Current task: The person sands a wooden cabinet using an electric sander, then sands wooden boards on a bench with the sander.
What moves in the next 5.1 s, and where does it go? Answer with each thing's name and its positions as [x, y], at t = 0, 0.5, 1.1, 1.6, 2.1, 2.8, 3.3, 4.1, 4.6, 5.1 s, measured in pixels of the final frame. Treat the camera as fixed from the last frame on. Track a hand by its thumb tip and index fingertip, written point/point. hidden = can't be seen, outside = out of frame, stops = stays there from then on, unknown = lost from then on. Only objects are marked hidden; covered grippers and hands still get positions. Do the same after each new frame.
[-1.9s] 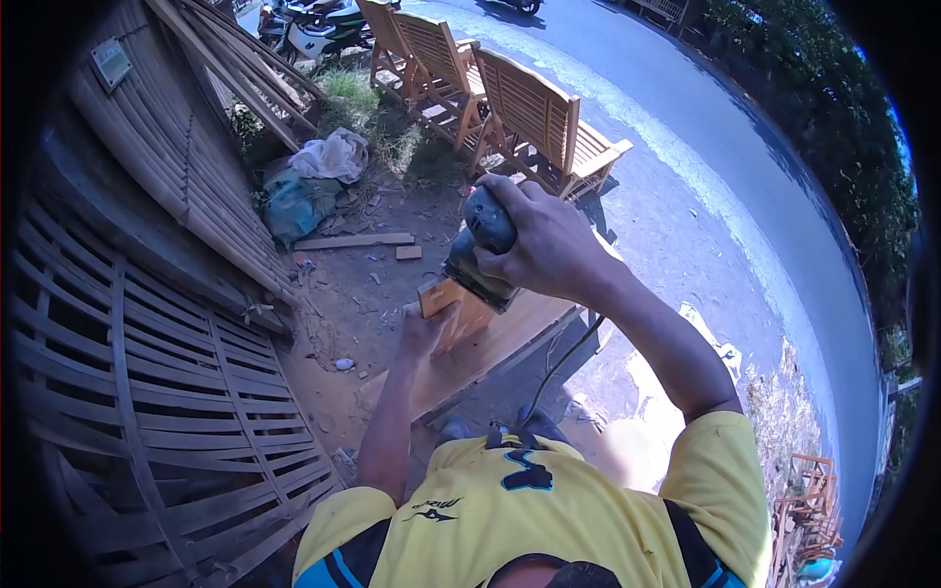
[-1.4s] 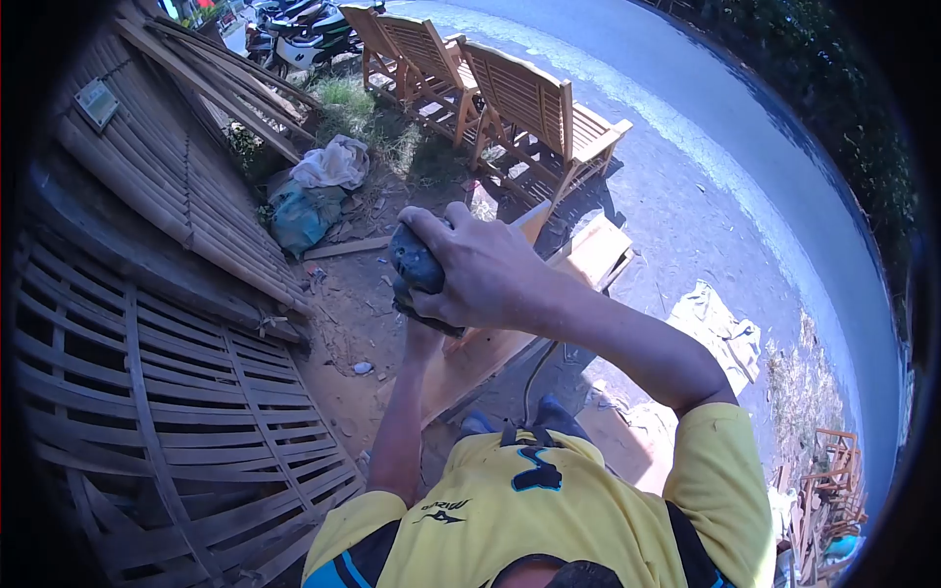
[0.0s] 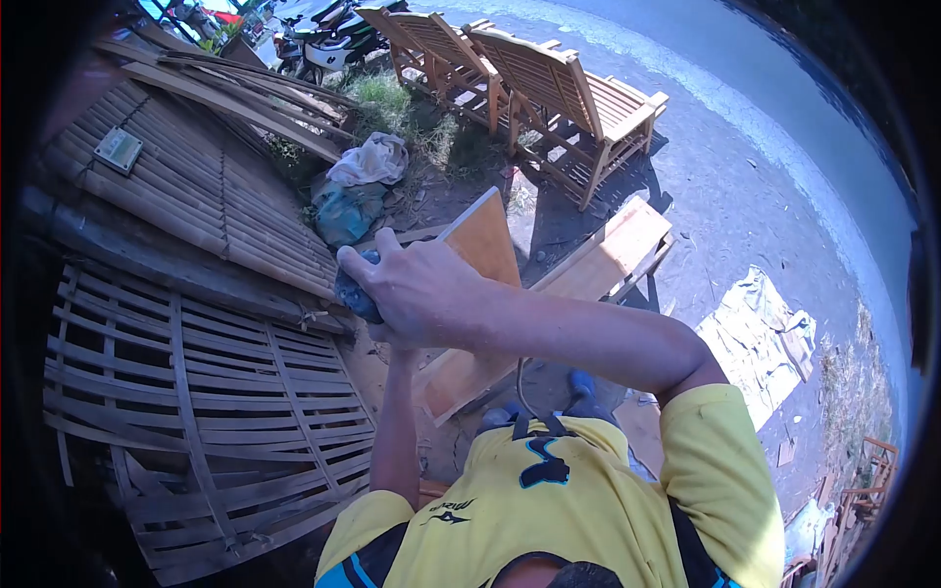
blue electric sander: [357, 288] [544, 185] [492, 270] [462, 285] [591, 314] [664, 314] [569, 278] [569, 259] [517, 308] [595, 257]
wooden board with filler streaks: [478, 257] [496, 267] [455, 320] [426, 350] [457, 319] [550, 262] [517, 328] [525, 320] [544, 317] [536, 325]
left hand: [434, 309]/[408, 284] [450, 280]/[442, 256] [403, 351]/[393, 338] [379, 386]/[370, 376] [388, 324]/[378, 319] [467, 294]/[459, 290] [431, 379]/[428, 374] [464, 364]/[462, 359] stops
right hand: [380, 330]/[354, 252] [565, 162]/[557, 153] [499, 248]/[493, 243] [466, 266]/[452, 245] [595, 297]/[604, 283] [669, 300]/[680, 296] [570, 281]/[581, 248] [568, 261]/[577, 232] [519, 328]/[518, 291] [593, 257]/[608, 234]

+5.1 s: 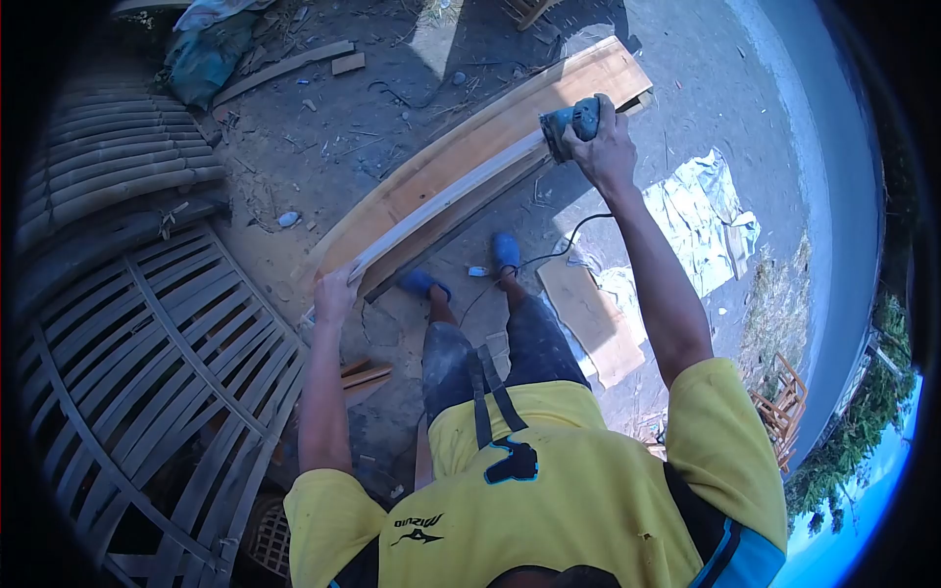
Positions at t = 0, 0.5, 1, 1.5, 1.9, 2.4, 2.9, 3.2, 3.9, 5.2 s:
blue electric sander: [569, 126] [565, 123] [436, 197] [518, 123] [528, 105] [618, 77] [631, 266] [644, 295] [631, 245] [466, 204]
wooden board with filler streaks: [456, 200] [464, 189] [422, 218] [441, 195] [448, 184] [474, 163] [455, 130] [204, 245] [431, 220] [419, 222]
left hand: [360, 271]/[357, 261] [361, 266]/[358, 257] [358, 266]/[355, 256] [357, 263]/[352, 255] [357, 261]/[351, 253] [370, 256]/[364, 246] [438, 149]/[428, 138] [139, 264]/[127, 245] [372, 263]/[370, 250] [374, 242]/[377, 234]
right hand: [567, 126]/[598, 96] [564, 128]/[592, 91] [432, 226]/[440, 167] [514, 129]/[539, 84] [523, 111]/[549, 71] [607, 72]/[641, 50] [639, 260]/[662, 254] [650, 289]/[672, 281] [635, 250]/[663, 216] [455, 238]/[458, 183]

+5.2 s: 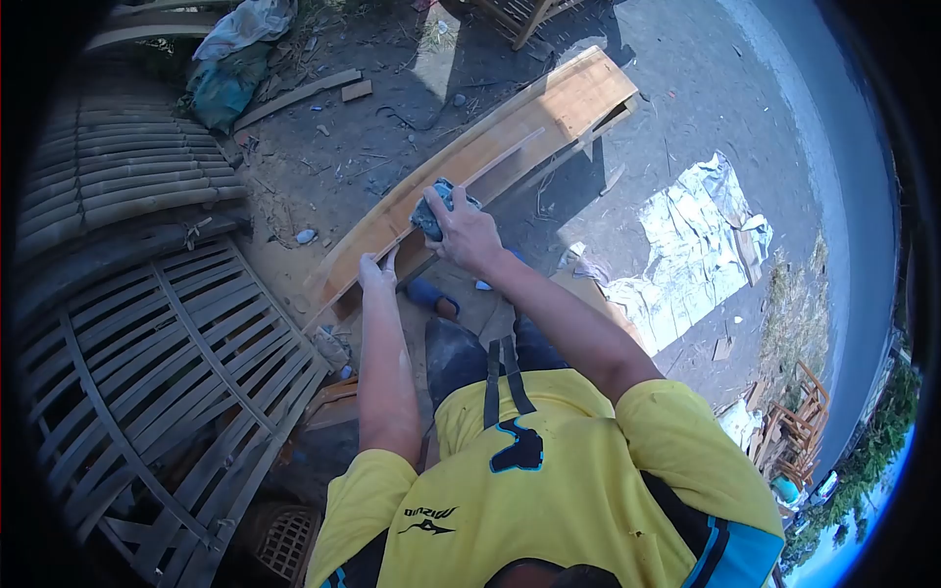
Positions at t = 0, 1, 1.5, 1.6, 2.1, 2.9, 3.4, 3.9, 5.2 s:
blue electric sander: [437, 209] [457, 190] [626, 174] [635, 205] [576, 196] [455, 193] [481, 139] [487, 102] [449, 150]
wooden board with filler streaks: [412, 232] [418, 224] [432, 247] [428, 247] [421, 205] [426, 196] stops
left hand: [372, 251]/[376, 245] [366, 251]/[373, 247] [404, 287]/[406, 282] [408, 291]/[410, 284] [401, 250]/[401, 245] [396, 231]/[377, 214] [399, 231]/[378, 212] unknown
right hand: [430, 240]/[428, 190] [448, 221]/[449, 168] [627, 166]/[658, 152] [638, 197]/[669, 186] [579, 197]/[606, 173] [455, 209]/[464, 174] [480, 143]/[499, 118] [484, 100]/[505, 79] [451, 167]/[453, 136]

